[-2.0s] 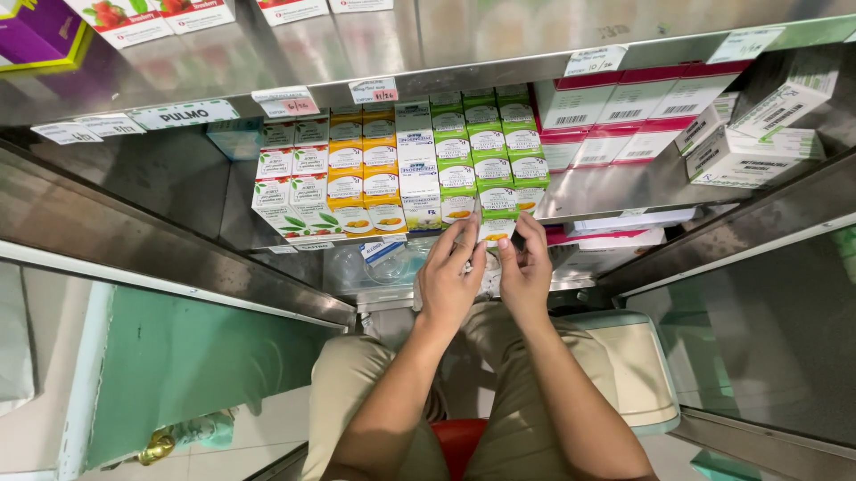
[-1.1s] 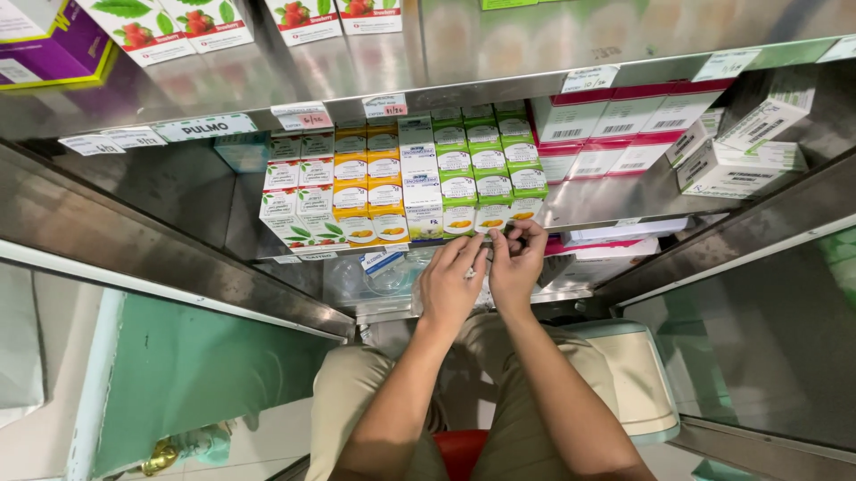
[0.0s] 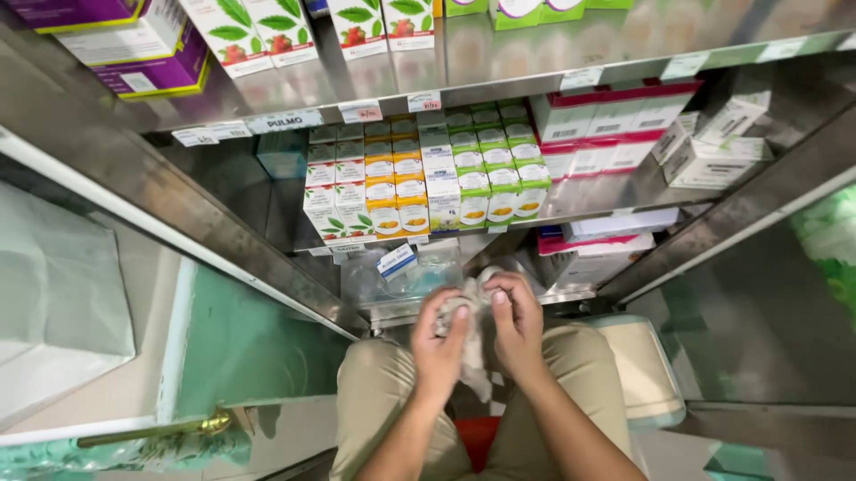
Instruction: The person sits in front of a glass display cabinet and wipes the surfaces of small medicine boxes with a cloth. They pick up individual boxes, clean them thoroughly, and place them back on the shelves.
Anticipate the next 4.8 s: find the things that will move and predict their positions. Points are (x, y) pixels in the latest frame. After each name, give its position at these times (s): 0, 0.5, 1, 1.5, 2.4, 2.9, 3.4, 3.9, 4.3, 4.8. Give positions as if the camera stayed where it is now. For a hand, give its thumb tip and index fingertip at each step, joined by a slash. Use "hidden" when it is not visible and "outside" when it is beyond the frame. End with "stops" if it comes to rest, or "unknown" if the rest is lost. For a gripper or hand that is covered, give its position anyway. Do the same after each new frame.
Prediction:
grey wiping cloth: (468, 327) (409, 318) (461, 116) (474, 96) (490, 306) outside outside outside outside outside
green and white medicine box: (515, 12) (515, 12) (515, 12) outside (536, 234) (572, 426) outside outside outside outside
left hand: (463, 310)/(457, 294) (410, 294)/(394, 271) (488, 95)/(485, 45) (517, 59)/outside (525, 274)/(542, 194) outside/(542, 479) outside outside outside outside
right hand: (500, 293)/(486, 290) (517, 307)/(516, 272) (564, 139)/(571, 102) (536, 17)/outside (569, 287)/(557, 203) (619, 432)/(586, 381) outside outside outside outside

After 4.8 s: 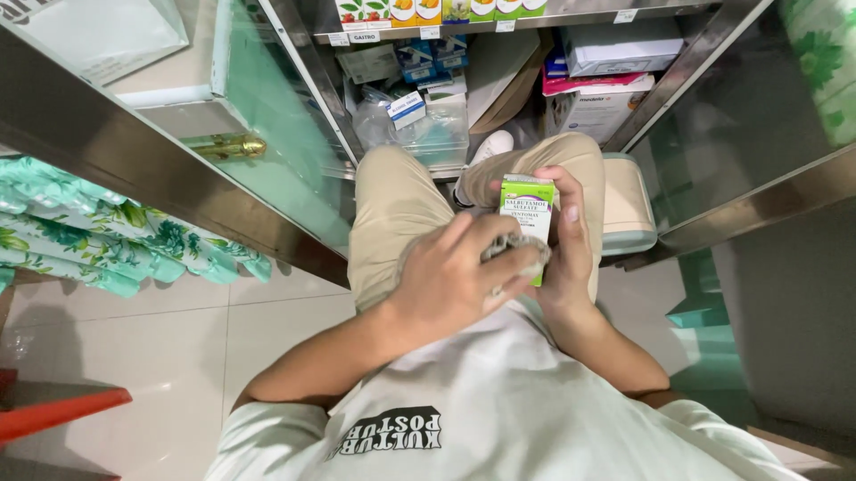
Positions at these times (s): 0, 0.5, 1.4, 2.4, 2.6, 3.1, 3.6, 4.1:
grey wiping cloth: (514, 254) (512, 272) (516, 207) (508, 271) (511, 200) (510, 261) (506, 274) (509, 251)
green and white medicine box: (526, 227) (528, 226) (527, 245) (535, 227) (527, 243) (528, 234) (525, 232) (521, 235)
left hand: (530, 276)/(534, 253) (522, 294)/(541, 277) (532, 224)/(548, 205) (524, 289)/(544, 279) (528, 219)/(543, 200) (523, 283)/(540, 265) (518, 288)/(539, 275) (514, 261)/(538, 247)

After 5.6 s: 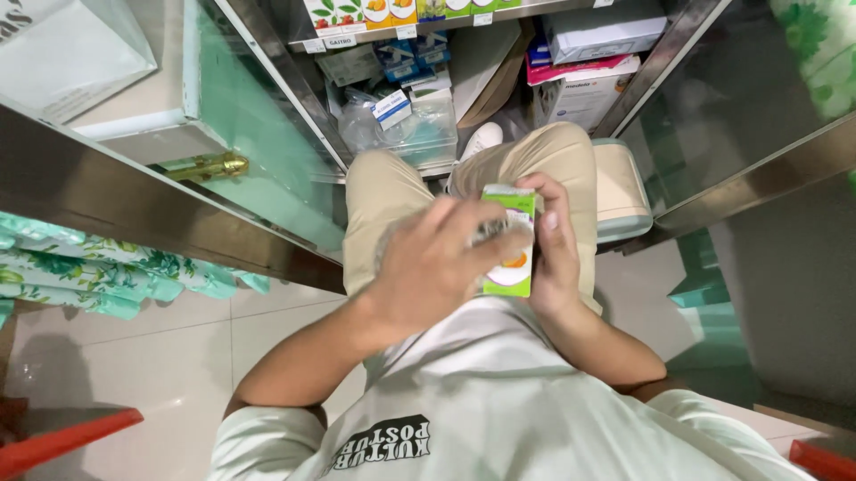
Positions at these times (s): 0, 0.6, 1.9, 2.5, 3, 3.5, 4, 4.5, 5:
grey wiping cloth: (490, 232) (494, 216) (518, 279) (517, 276) (508, 273) (510, 223) (505, 213) (504, 278) (492, 225)
green and white medicine box: (508, 242) (520, 245) (533, 227) (537, 225) (529, 229) (533, 237) (527, 251) (535, 234) (519, 247)
left hand: (500, 246)/(525, 235) (511, 233)/(542, 219) (537, 299)/(542, 287) (536, 295)/(546, 279) (525, 288)/(540, 275) (527, 231)/(554, 218) (532, 233)/(546, 218) (531, 298)/(542, 286) (518, 237)/(529, 220)
right hand: (560, 216)/(534, 185) (571, 215)/(543, 187) (567, 181)/(515, 191) (573, 186)/(511, 188) (560, 186)/(511, 205) (564, 198)/(517, 206) (560, 210)/(503, 226) (567, 211)/(517, 201) (550, 203)/(498, 205)

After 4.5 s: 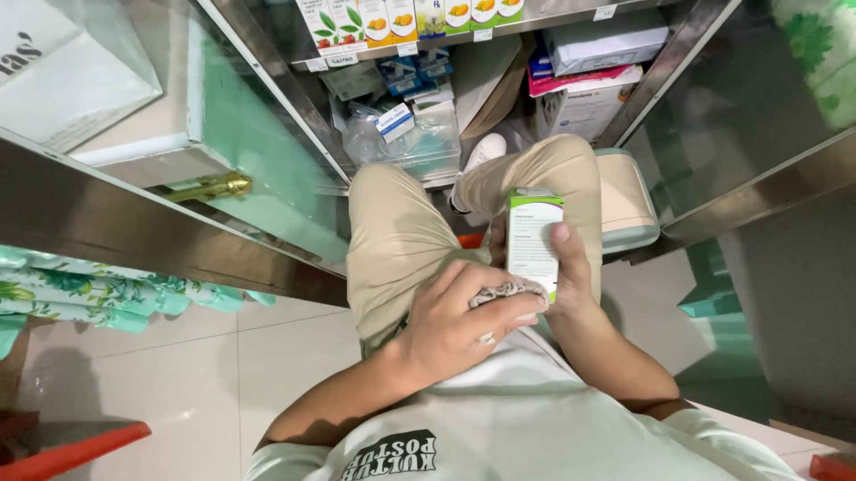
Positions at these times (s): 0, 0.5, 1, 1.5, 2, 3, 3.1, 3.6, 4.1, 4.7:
grey wiping cloth: (503, 293) (489, 241) (491, 288) (496, 265) (504, 276) (449, 278) (451, 285) (463, 286) (499, 286) (459, 175)
green and white medicine box: (534, 247) (520, 260) (510, 256) (514, 249) (532, 248) (537, 251) (539, 252) (537, 248) (526, 255) (490, 115)
left hand: (531, 312)/(541, 300) (515, 252)/(525, 235) (498, 319)/(522, 293) (516, 283)/(525, 268) (529, 290)/(551, 271) (548, 298)/(557, 276) (543, 311)/(561, 291) (543, 316)/(554, 302) (543, 313)/(527, 264) (484, 172)/(466, 135)
right hand: (565, 224)/(515, 215) (549, 214)/(498, 218) (533, 219)/(474, 218) (542, 215)/(487, 213) (562, 217)/(513, 215) (560, 222)/(511, 217) (563, 219)/(508, 212) (565, 213)/(508, 219) (574, 225)/(522, 232) (496, 171)/(515, 134)

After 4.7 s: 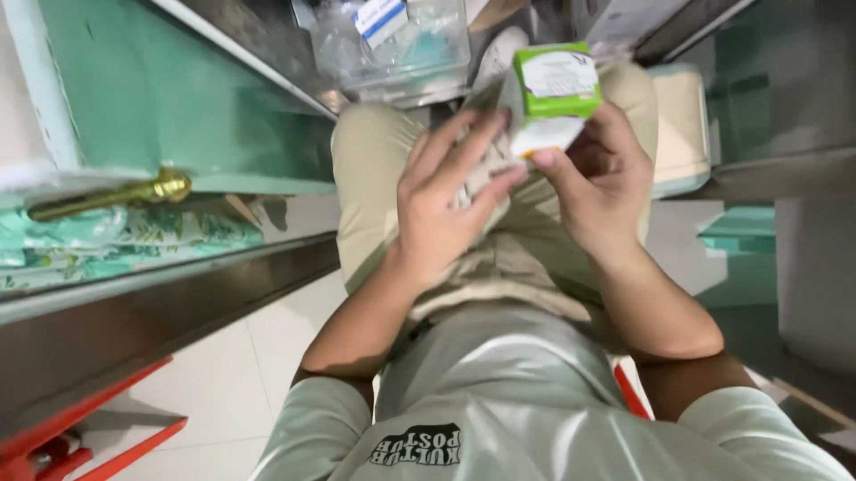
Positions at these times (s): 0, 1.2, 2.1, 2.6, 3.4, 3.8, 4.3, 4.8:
grey wiping cloth: (481, 174) outside outside outside (444, 38) (496, 47) outside outside
green and white medicine box: (548, 102) outside outside stops
left hand: (519, 166)/(498, 115) outside outside outside (459, 32)/outside (515, 37)/outside unknown
right hand: (534, 152)/(570, 95) outside outside outside (582, 58)/outside (629, 56)/outside outside outside

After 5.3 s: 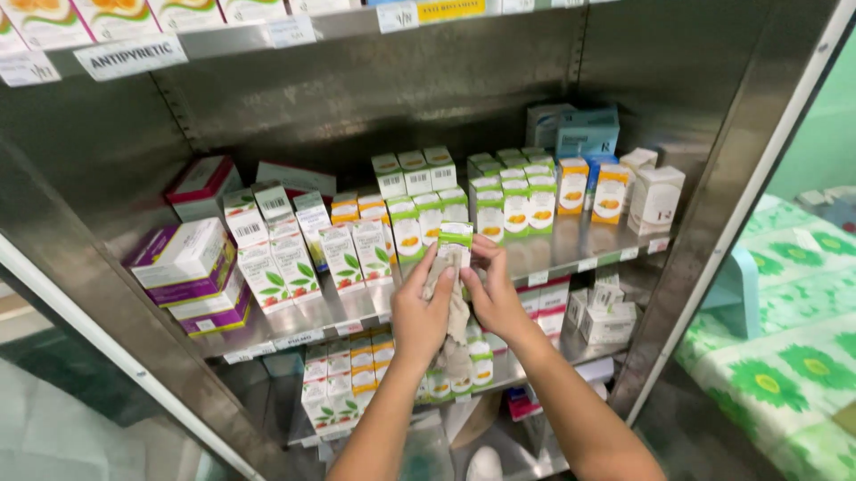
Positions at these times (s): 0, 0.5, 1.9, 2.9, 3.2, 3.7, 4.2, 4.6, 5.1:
grey wiping cloth: (451, 314) outside outside outside outside outside outside outside outside
green and white medicine box: (455, 251) outside outside outside outside outside outside outside outside
left hand: (448, 271)/(434, 242) outside outside outside outside outside outside outside outside
right hand: (465, 268)/(472, 248) outside/(519, 472) outside outside outside outside outside outside outside

